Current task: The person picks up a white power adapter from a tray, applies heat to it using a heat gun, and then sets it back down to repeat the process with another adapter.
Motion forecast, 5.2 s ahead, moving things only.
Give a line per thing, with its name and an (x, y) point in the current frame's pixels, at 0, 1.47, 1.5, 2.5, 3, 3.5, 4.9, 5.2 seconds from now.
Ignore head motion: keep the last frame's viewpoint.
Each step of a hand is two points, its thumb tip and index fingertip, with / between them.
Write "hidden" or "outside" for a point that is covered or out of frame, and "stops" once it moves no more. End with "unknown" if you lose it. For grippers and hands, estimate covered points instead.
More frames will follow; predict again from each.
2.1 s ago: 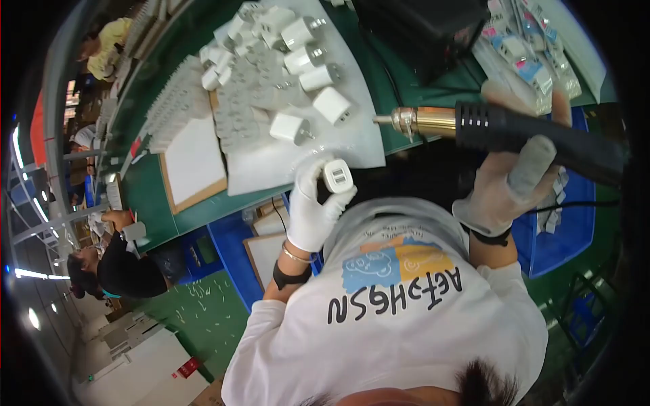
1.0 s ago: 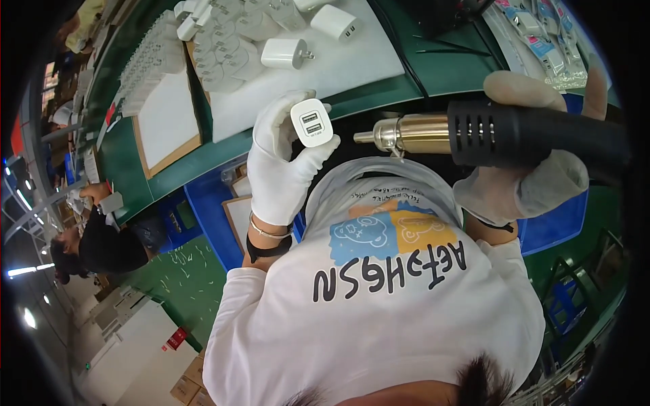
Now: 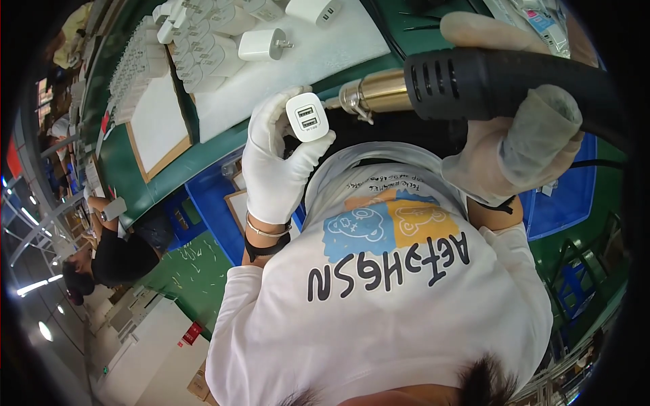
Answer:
black heat gun with metal nozzle: (462, 84) (456, 89) (456, 94) (440, 97) (433, 95) (425, 111) (420, 109) (419, 115)
white dual-USB power adapter: hidden (300, 114) (300, 114) (297, 113) (295, 114) (291, 120) (287, 126) (288, 128)
right hand: (511, 156)/(534, 101) (551, 115)/(438, 24) (552, 116)/(437, 25) (541, 127)/(432, 36) (538, 136)/(428, 42) (540, 160)/(427, 51) (509, 150)/(408, 66) (497, 150)/(401, 75)

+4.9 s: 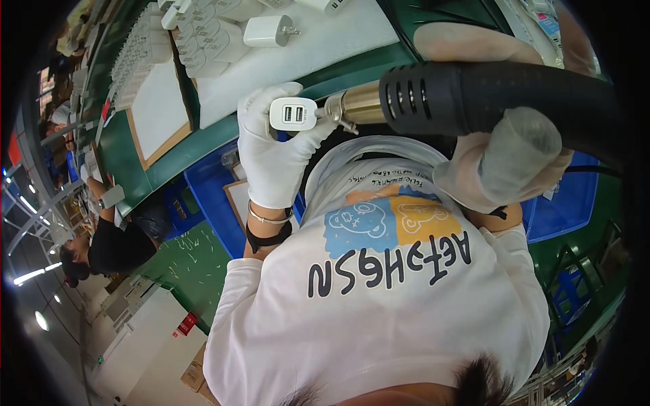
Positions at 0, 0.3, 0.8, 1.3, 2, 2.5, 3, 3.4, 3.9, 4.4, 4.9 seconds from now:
black heat gun with metal nozzle: (442, 98) (440, 104) (444, 99) (450, 92) (440, 92) (444, 105) (442, 94) (436, 88) (445, 128) (438, 109) (512, 82)
white dual-USB power adapter: (292, 114) (293, 116) (289, 114) (302, 107) (300, 107) (299, 105) (296, 105) (293, 105) (290, 105) (291, 101) (280, 102)
left hand: (329, 125)/(295, 90) (330, 124)/(301, 93) (325, 122)/(293, 82) (323, 129)/(279, 76) (325, 125)/(286, 79) stops
right hand: (536, 145)/(428, 55) (523, 145)/(418, 64) (520, 130)/(426, 58) (525, 126)/(443, 57) (545, 148)/(442, 51) (562, 172)/(446, 49) (413, 115)/(452, 38) (429, 118)/(439, 38) (497, 98)/(451, 58) (484, 168)/(428, 86) (583, 133)/(560, 53)

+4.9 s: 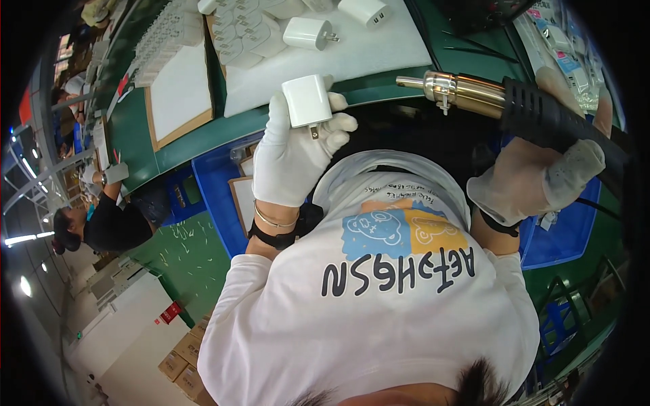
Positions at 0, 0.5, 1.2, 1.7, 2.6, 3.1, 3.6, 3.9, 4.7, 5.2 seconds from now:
black heat gun with metal nozzle: (524, 110) (515, 111) (534, 106) (528, 113) (544, 116) (533, 113) (515, 120) (505, 132) stops
white dual-USB power adapter: (306, 101) (312, 101) (162, 93) (167, 52) hidden hidden hidden hidden hidden hidden
white dual-USB power adapter: (307, 33) (307, 33) (307, 33) (307, 33) (328, 38) (318, 60) (343, 114) (351, 118) (350, 113) (328, 120)
left hand: (265, 98)/(323, 80) (299, 108)/(312, 83) (192, 86)/(167, 70) (176, 57)/(165, 41) (322, 55)/(332, 23) (319, 84)/(317, 37) (358, 141)/(339, 89) (362, 144)/(346, 94) (368, 138)/(344, 90) (368, 132)/(344, 100)
right hand: (581, 158)/(569, 88) (586, 149)/(574, 79) (594, 137)/(579, 84) (590, 135)/(579, 89) (605, 156)/(595, 99) (603, 153)/(592, 89) (574, 164)/(545, 64) (572, 205)/(534, 94) (610, 184)/(544, 98) unknown

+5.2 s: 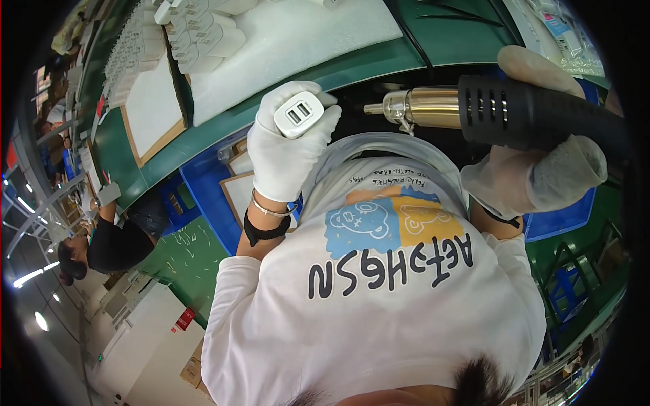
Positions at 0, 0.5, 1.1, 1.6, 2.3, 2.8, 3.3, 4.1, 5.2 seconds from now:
black heat gun with metal nozzle: (498, 111) (507, 91) (504, 92) (473, 78) (462, 102) (457, 98) (455, 91) (463, 107) (452, 128)
white dual-USB power adapter: (299, 114) (318, 111) (317, 109) (319, 109) (317, 107) (315, 106) (313, 105) (311, 105) (301, 105)
left hand: (344, 121)/(313, 89) (339, 135)/(313, 76) (342, 136)/(314, 74) (343, 134)/(311, 74) (342, 134)/(309, 77) (341, 134)/(309, 79) unknown

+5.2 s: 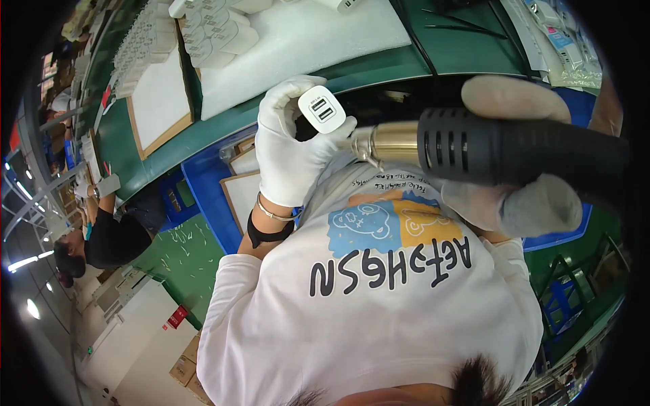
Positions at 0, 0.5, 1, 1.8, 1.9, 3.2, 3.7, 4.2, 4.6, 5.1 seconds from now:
black heat gun with metal nozzle: (475, 145) (469, 129) (488, 141) (532, 113) (532, 113) (533, 115) (534, 118) (529, 110) (537, 113) (529, 100)
white dual-USB power adapter: (322, 109) (327, 110) (329, 112) (308, 103) (308, 102) (132, 61) hidden hidden hidden hidden
white dual-USB power adapter: (237, 38) (237, 38) (237, 38) (237, 38) (237, 38) (237, 38) (235, 28) (247, 56) (272, 66) (342, 114)
left hand: (354, 130)/(311, 84) (359, 133)/(314, 84) (358, 136)/(316, 89) (266, 95)/(333, 80) (266, 95)/(335, 80) (145, 58)/(130, 44) (263, 65)/(256, 41) (265, 68)/(235, 57) (290, 94)/(244, 53) (360, 143)/(339, 85)
right hand: (567, 199)/(492, 74) (571, 220)/(489, 76) (580, 222)/(517, 86) (608, 169)/(565, 74) (606, 167)/(559, 72) unknown

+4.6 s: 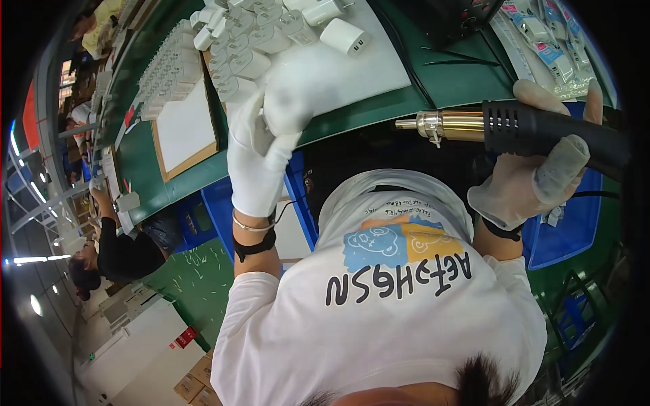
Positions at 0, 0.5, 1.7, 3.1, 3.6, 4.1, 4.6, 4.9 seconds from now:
black heat gun with metal nozzle: (510, 127) (500, 117) (477, 137) (490, 145) (480, 148) (485, 139) (471, 149) (469, 147)
white dual-USB power adapter: (285, 105) (345, 145) (361, 150) (355, 149) (341, 160) (354, 148) stops
left hand: (301, 129)/(262, 92) (361, 170)/(342, 120) (375, 174)/(356, 128) (371, 174)/(351, 126) (379, 173)/(357, 137) (371, 171)/(349, 116) stops
right hand: (581, 146)/(580, 87) (587, 147)/(541, 64) (559, 122)/(519, 70) (539, 126)/(506, 84) (525, 127)/(491, 85) (513, 136)/(483, 95) (500, 156)/(471, 110) (492, 159)/(465, 114)

